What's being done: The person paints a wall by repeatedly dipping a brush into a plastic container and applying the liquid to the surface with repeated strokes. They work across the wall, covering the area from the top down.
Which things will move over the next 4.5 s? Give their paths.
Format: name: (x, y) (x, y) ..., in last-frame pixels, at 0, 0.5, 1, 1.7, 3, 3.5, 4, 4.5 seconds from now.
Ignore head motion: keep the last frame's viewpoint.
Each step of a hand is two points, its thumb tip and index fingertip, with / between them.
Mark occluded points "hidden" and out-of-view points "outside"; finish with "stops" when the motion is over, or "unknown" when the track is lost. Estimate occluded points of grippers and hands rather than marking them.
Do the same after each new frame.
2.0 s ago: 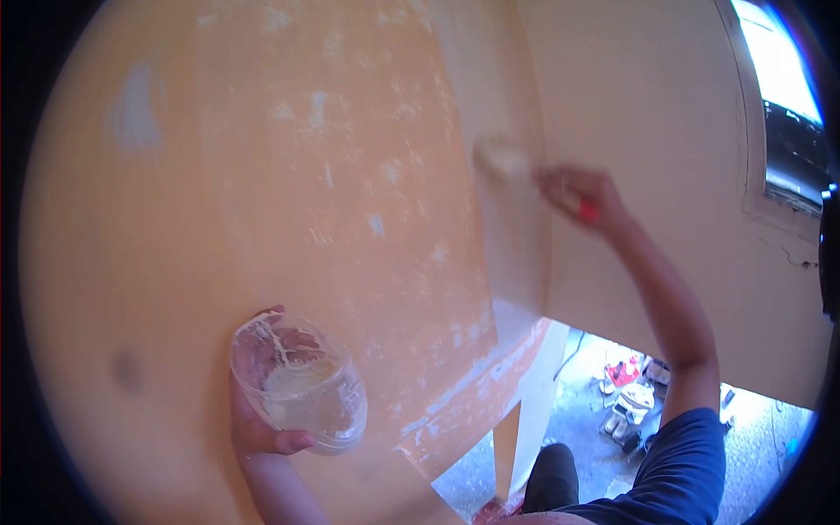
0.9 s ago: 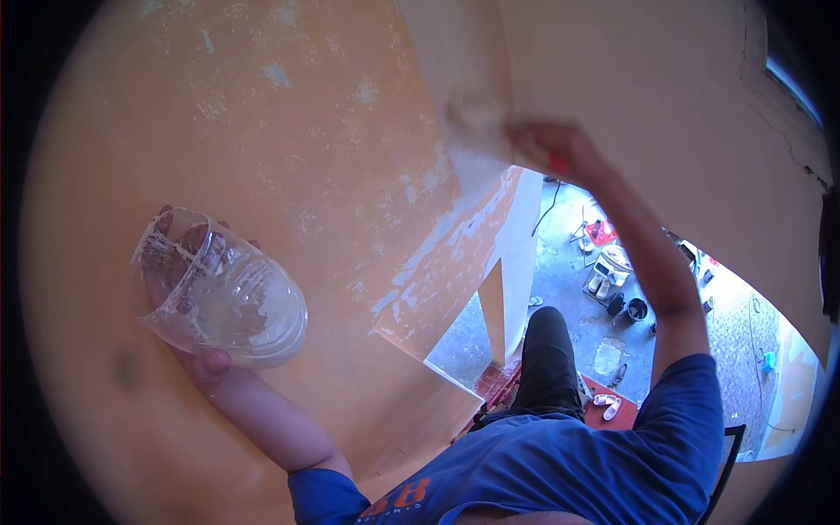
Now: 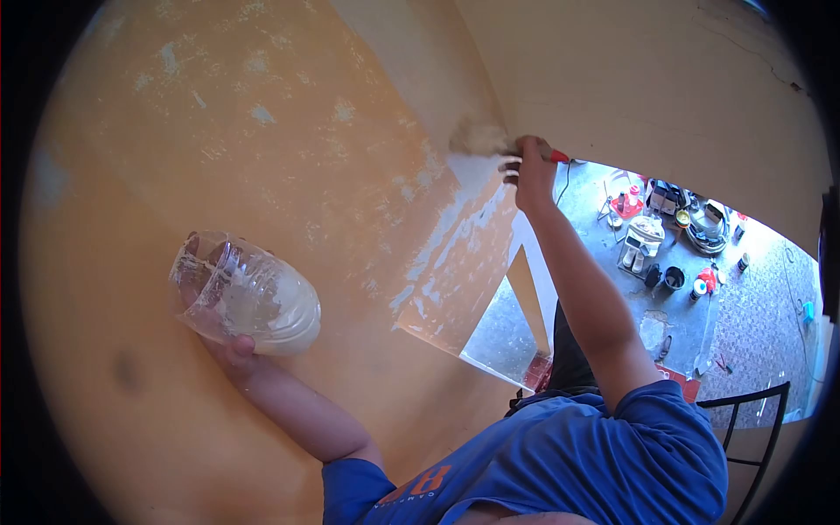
paintbrush with red-tipped handle: (511, 146) (492, 133) (474, 108) outside hidden outside (506, 141) hidden
left hand: (246, 345)/(203, 245) (250, 342)/(211, 245) (246, 344)/(194, 245) (252, 353)/(197, 250) (262, 354)/(205, 254) (254, 355)/(206, 252) (253, 349)/(205, 251) (251, 347)/(198, 253)
right hand: (520, 138)/(517, 141) (495, 108)/(497, 116) (479, 98)/(481, 101) unknown

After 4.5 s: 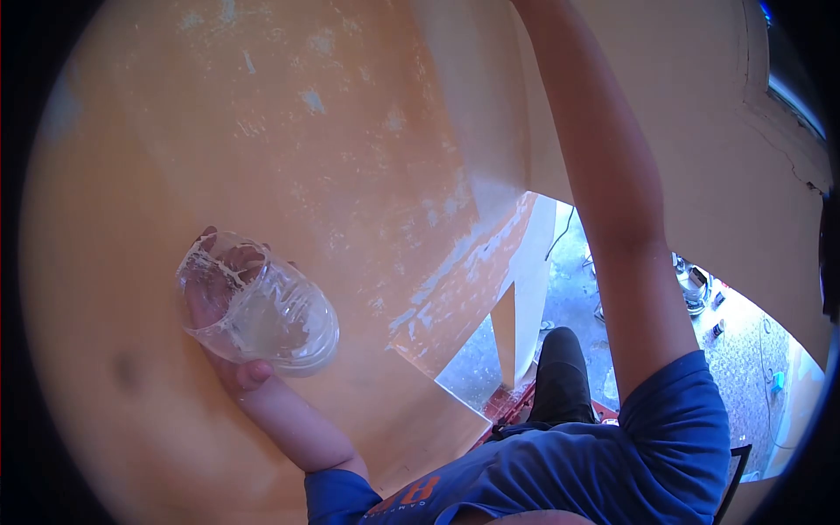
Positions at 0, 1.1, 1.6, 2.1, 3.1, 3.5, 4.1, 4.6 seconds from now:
clear plastic paint container: (259, 304) hidden (269, 305) (275, 319) hidden hidden (346, 385) (350, 386)
paintbrush with red-tipped handle: hidden hidden (536, 265) (527, 347) (533, 352) (531, 351) (526, 362) (516, 358)
right hand: outside outside (545, 260)/(543, 266) (532, 335)/(533, 341) (536, 344)/(538, 348) (533, 346)/(534, 348) (530, 355)/(531, 358) (526, 360)/(522, 360)

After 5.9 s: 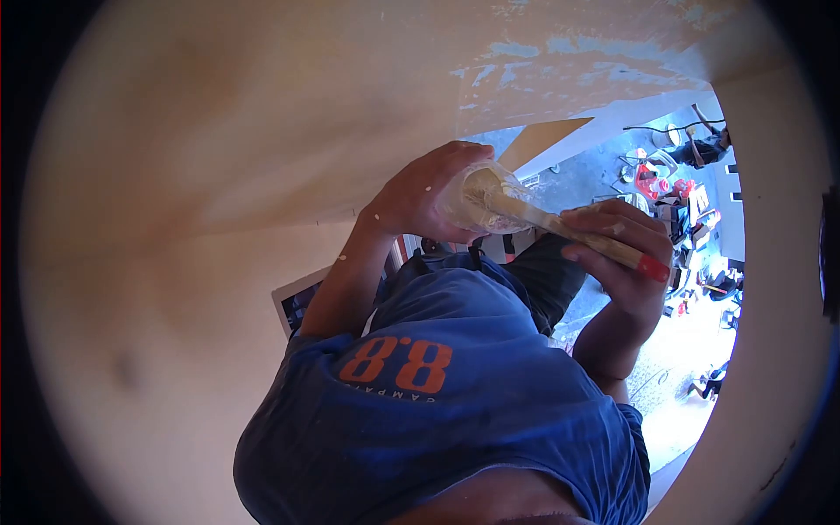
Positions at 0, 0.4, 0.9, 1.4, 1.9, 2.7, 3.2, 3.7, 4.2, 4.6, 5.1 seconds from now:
clear plastic paint container: (486, 198) (482, 200) (479, 207) (477, 210) (472, 202) (471, 197) (474, 198) (476, 199) (467, 197) (474, 194) (476, 189)
paintbrush with red-tipped handle: (562, 226) (538, 211) (515, 210) (512, 216) (525, 216) (565, 217) (583, 207) (616, 196) (554, 211) (570, 204) (569, 204)
left hand: (473, 237)/(490, 151) (475, 241)/(492, 153) (471, 244)/(490, 160) (472, 245)/(490, 163) (469, 241)/(480, 157) (472, 242)/(472, 147) (476, 246)/(473, 148) (478, 245)/(471, 147) (473, 240)/(460, 143) stops
right hand: (566, 257)/(574, 222) (530, 226)/(534, 199) (507, 223)/(509, 200) (498, 231)/(500, 207) (511, 228)/(518, 207) (580, 245)/(590, 212) (622, 273)/(629, 219) (666, 282)/(672, 212) (579, 238)/(582, 209) (596, 234)/(592, 209) (583, 218)/(583, 206)

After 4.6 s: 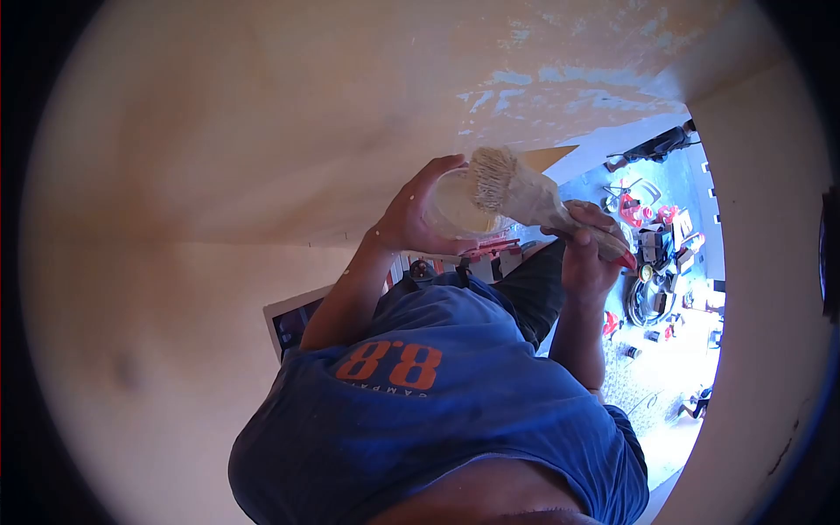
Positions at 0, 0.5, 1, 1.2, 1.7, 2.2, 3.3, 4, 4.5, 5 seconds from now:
clear plastic paint container: (466, 203) (467, 202) (486, 193) (483, 191) (463, 171) hidden (465, 197) (468, 206) (475, 182) (473, 185)
paintbrush with red-tipped handle: (550, 207) (550, 210) (576, 209) (572, 207) (561, 203) (549, 200) (555, 209) (555, 210) (564, 183) (559, 191)
left hand: (468, 246)/(461, 157) (466, 237)/(454, 158) (485, 242)/(486, 150) (481, 237)/(478, 147) (466, 199)/(459, 143) unknown
right hand: (573, 231)/(569, 211) (562, 222)/(563, 212) (589, 220)/(585, 200) (585, 218)/(580, 198) (576, 213)/(571, 193) (561, 209)/(557, 189) (566, 226)/(563, 205) (573, 220)/(568, 203) (594, 208)/(595, 194) (594, 217)/(587, 196)

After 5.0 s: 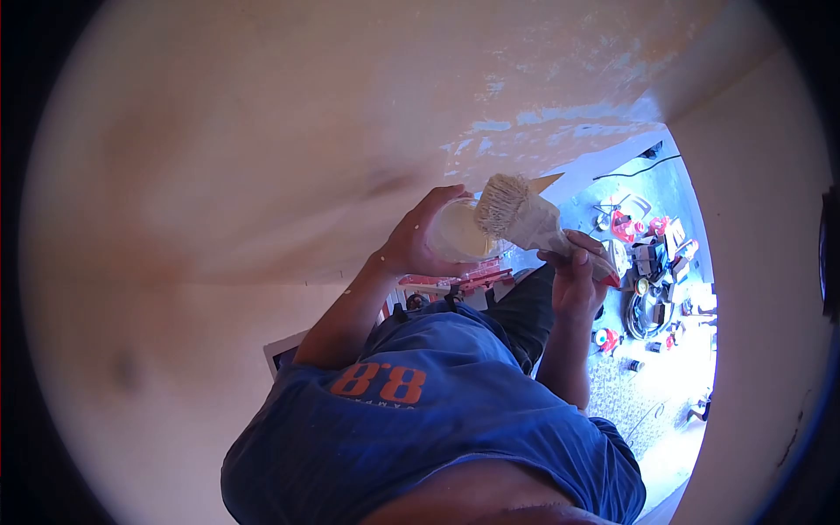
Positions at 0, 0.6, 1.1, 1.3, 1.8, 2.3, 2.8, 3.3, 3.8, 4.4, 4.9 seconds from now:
clear plastic paint container: (463, 231) (464, 232) (459, 235) (458, 235) (465, 237) (478, 240) (474, 228) (472, 240) (493, 248) (539, 220) (417, 103)
paintbrush with red-tipped handle: (546, 231) (545, 236) (542, 236) (541, 236) (538, 238) (564, 243) (566, 240) (558, 246) (581, 233) (691, 187) hidden
left hand: (470, 269)/(464, 189) (469, 269)/(463, 192) (465, 269)/(458, 196) (464, 269)/(458, 196) (469, 265)/(457, 199) (485, 260)/(484, 204) (466, 211)/(483, 199) (459, 208)/(479, 209) (498, 281)/(508, 240) (552, 272)/(536, 135) (458, 223)/outside
right hand: (581, 254)/(573, 234) (570, 258)/(572, 240) (561, 254)/(559, 234) (557, 253)/(554, 231) (554, 252)/(551, 237) (575, 253)/(570, 240) (578, 251)/(571, 239) (574, 254)/(564, 245) (600, 246)/(597, 238) (711, 209)/(712, 215) unknown

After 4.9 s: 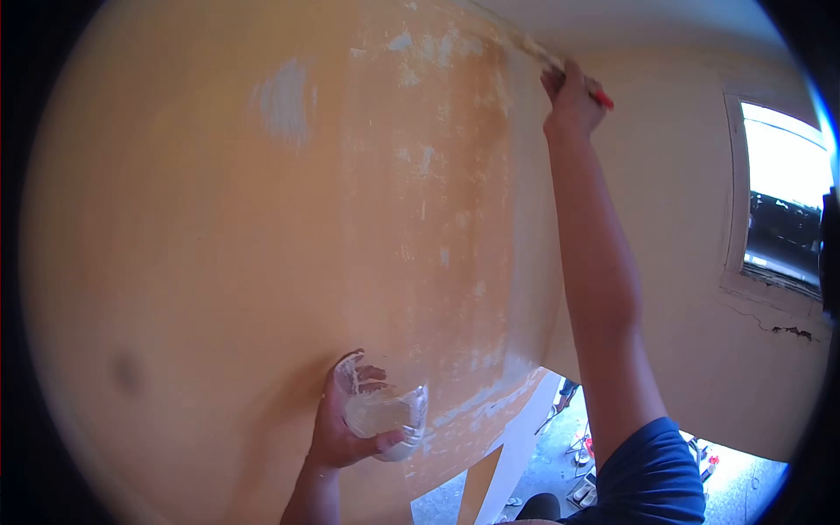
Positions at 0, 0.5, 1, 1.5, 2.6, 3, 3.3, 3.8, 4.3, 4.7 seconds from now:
clear plastic paint container: (381, 408) (365, 401) (365, 401) (364, 401) (359, 400) (361, 402) (360, 402) (360, 404) stops
paintbrush with red-tipped handle: (559, 70) (541, 92) (536, 67) (559, 51) (544, 39) (558, 170) (545, 41) (556, 120) (537, 59) (538, 74)
left hand: (401, 436)/(359, 355) (379, 438)/(345, 348) unknown
right hand: (568, 62)/(574, 72) (546, 84)/(557, 89) (538, 60)/(548, 66) (563, 58)/(561, 45) (555, 34)/(554, 32) (568, 174)/(563, 163) (549, 47)/(545, 40) (566, 133)/(564, 118) (545, 64)/(542, 53) (543, 84)/(541, 72)

